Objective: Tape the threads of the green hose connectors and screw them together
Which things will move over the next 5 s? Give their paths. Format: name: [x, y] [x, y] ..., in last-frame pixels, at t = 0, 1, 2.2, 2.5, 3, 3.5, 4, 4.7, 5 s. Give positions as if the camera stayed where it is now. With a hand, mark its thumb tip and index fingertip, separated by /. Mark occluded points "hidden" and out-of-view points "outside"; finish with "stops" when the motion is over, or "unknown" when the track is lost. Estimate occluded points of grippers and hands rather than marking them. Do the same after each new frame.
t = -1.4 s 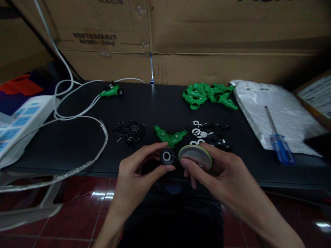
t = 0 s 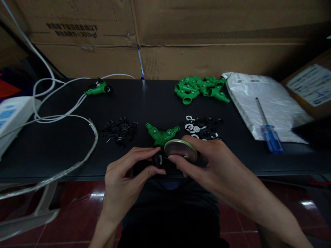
round pin badge: [180, 150] [184, 151] [224, 155] [230, 153] [240, 155] [245, 157] [229, 165] [200, 152] [194, 144]
black threaded adapter ring: [159, 160] [163, 156] [201, 149] [210, 147] [216, 147] [212, 144] [212, 144] hidden hidden
white washer: [160, 160] [163, 156] [202, 153] [201, 147] [197, 152] [194, 145] [194, 145] hidden hidden
green Y hose connector: [162, 136] [162, 136] [162, 136] [162, 136] [162, 136] [162, 136] [163, 129] [156, 137] [158, 142]
white washer: hidden hidden hidden hidden hidden hidden hidden [154, 134] [160, 138]
left hand: [161, 165]/[161, 151] [158, 162]/[166, 145] [196, 155]/[203, 155] [198, 151]/[202, 148] [193, 157]/[200, 149] [179, 149]/[174, 144] [159, 140]/[153, 134] [157, 143]/[154, 125] [162, 146]/[161, 130]
right hand: [172, 159]/[171, 162] [177, 152]/[171, 147] [215, 153]/[205, 142] [222, 149]/[213, 140] [228, 152]/[220, 144] [232, 154]/[223, 149] [216, 162]/[207, 162] [187, 150]/[182, 157] [179, 146]/[178, 153]

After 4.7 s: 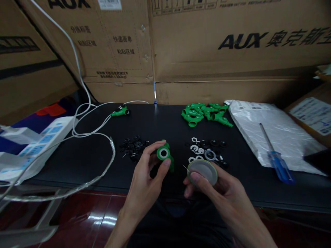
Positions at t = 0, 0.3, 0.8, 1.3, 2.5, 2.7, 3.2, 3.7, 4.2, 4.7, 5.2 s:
round pin badge: [202, 172] [197, 165] [199, 163] [198, 162] [194, 165] [195, 165] [194, 165] [193, 166] [195, 165] [197, 161] [201, 162]
green Y hose connector: [165, 156] [166, 160] [169, 163] [170, 165] [171, 168] [172, 168] [172, 169] [173, 169] [172, 171] [172, 171] [173, 168]
white washer: [163, 153] [168, 157] [174, 162] [175, 163] [177, 167] [177, 166] [178, 167] [178, 168] [177, 169] [175, 170] [174, 168]
left hand: [166, 161]/[164, 145] [170, 164]/[170, 150] [176, 169]/[174, 155] [176, 170]/[176, 155] [176, 173]/[176, 159] stops
right hand: [191, 169]/[187, 175] [184, 165]/[184, 172] [186, 165]/[190, 173] [188, 167]/[190, 173] [191, 170]/[191, 175] [190, 170]/[191, 175] [190, 169]/[191, 173] [191, 172]/[190, 173] [190, 173]/[191, 173] [188, 168]/[190, 173] [188, 170]/[191, 173]

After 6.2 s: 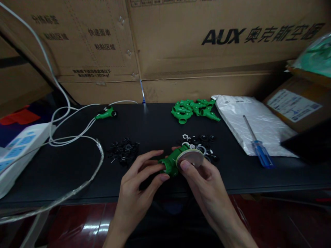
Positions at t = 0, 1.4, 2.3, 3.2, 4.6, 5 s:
round pin badge: [190, 159] [190, 163] [266, 155] [219, 160] [196, 161] [198, 159]
green Y hose connector: [173, 163] [174, 165] [235, 156] [197, 164] [164, 169] [162, 171]
white washer: hidden hidden [176, 159] hidden [181, 153] [181, 153]
left hand: [163, 172]/[168, 170] [165, 177]/[169, 178] [176, 164]/[179, 162] [195, 176]/[192, 150] [169, 159]/[163, 150] [165, 153]/[163, 146]
right hand: [180, 162]/[177, 153] [177, 166]/[174, 162] [253, 152]/[250, 153] [215, 160]/[207, 153] [189, 165]/[186, 158] [188, 162]/[185, 155]

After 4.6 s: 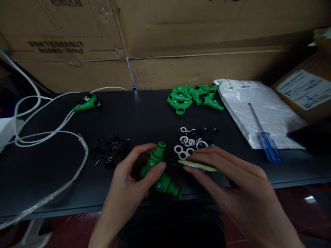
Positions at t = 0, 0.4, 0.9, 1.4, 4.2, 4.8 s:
round pin badge: [198, 165] [200, 160] [196, 169] [194, 156] hidden [246, 186]
green Y hose connector: [158, 173] [156, 177] [153, 183] [154, 188] hidden [216, 170]
left hand: [164, 161]/[157, 148] [159, 155]/[156, 144] [159, 159]/[159, 146] [164, 163]/[161, 150] [160, 161]/[164, 158] [172, 151]/[176, 145]
right hand: [189, 169]/[185, 163] [187, 164]/[184, 157] [189, 169]/[180, 162] [177, 161]/[175, 157] unknown

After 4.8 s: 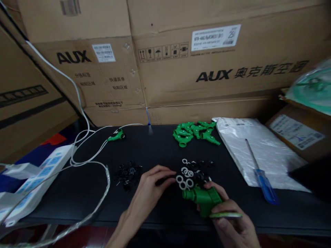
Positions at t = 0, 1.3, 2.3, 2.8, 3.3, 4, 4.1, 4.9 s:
round pin badge: [226, 215] [194, 189] [182, 195] [188, 197] [195, 201] [200, 203] [199, 204] [198, 215]
green Y hose connector: [204, 198] [180, 169] [141, 243] [171, 194] [182, 194] [185, 197] stops
left hand: [175, 180]/[178, 175] [169, 178]/[169, 171] [153, 196]/[153, 198] [159, 184]/[166, 179] [163, 199]/[172, 187] [168, 199]/[175, 190] [169, 198]/[175, 189] [166, 187]/[169, 184]
right hand: [219, 216]/[213, 214] [189, 184]/[185, 179] [161, 204]/[163, 203] [181, 194]/[175, 187] [184, 197]/[180, 200] [186, 198]/[184, 199] [186, 198]/[184, 201] [183, 211]/[181, 213]

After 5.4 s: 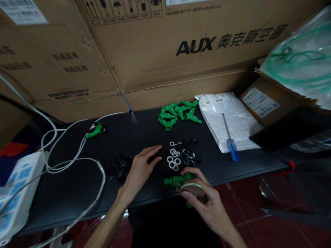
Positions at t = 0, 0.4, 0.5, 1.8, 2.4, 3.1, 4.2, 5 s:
round pin badge: [193, 191] [188, 189] [190, 186] [205, 184] [213, 163] [215, 163] [215, 154] [211, 158]
green Y hose connector: [181, 183] [178, 184] [179, 182] [159, 129] [162, 125] stops
green Y connector with black valves: [96, 130] [96, 130] [96, 130] [96, 130] [96, 130] [97, 128] [156, 176] [155, 173]
blue-handled screwdriver: [231, 141] [231, 141] [231, 141] [231, 141] [231, 141] [231, 141] [231, 141] [242, 137]
left hand: [161, 157]/[164, 147] [164, 171]/[170, 156] [166, 167]/[171, 153] [159, 122]/[160, 117] [165, 129]/[160, 118] [105, 128]/[92, 124] [156, 185]/[154, 167] [161, 171]/[163, 162]
right hand: [181, 190]/[179, 191] [178, 190]/[177, 192] [181, 188]/[178, 189] [196, 181]/[188, 174] [205, 162]/[198, 160] [206, 162]/[202, 157] [206, 151]/[209, 147] [246, 148]/[251, 147]

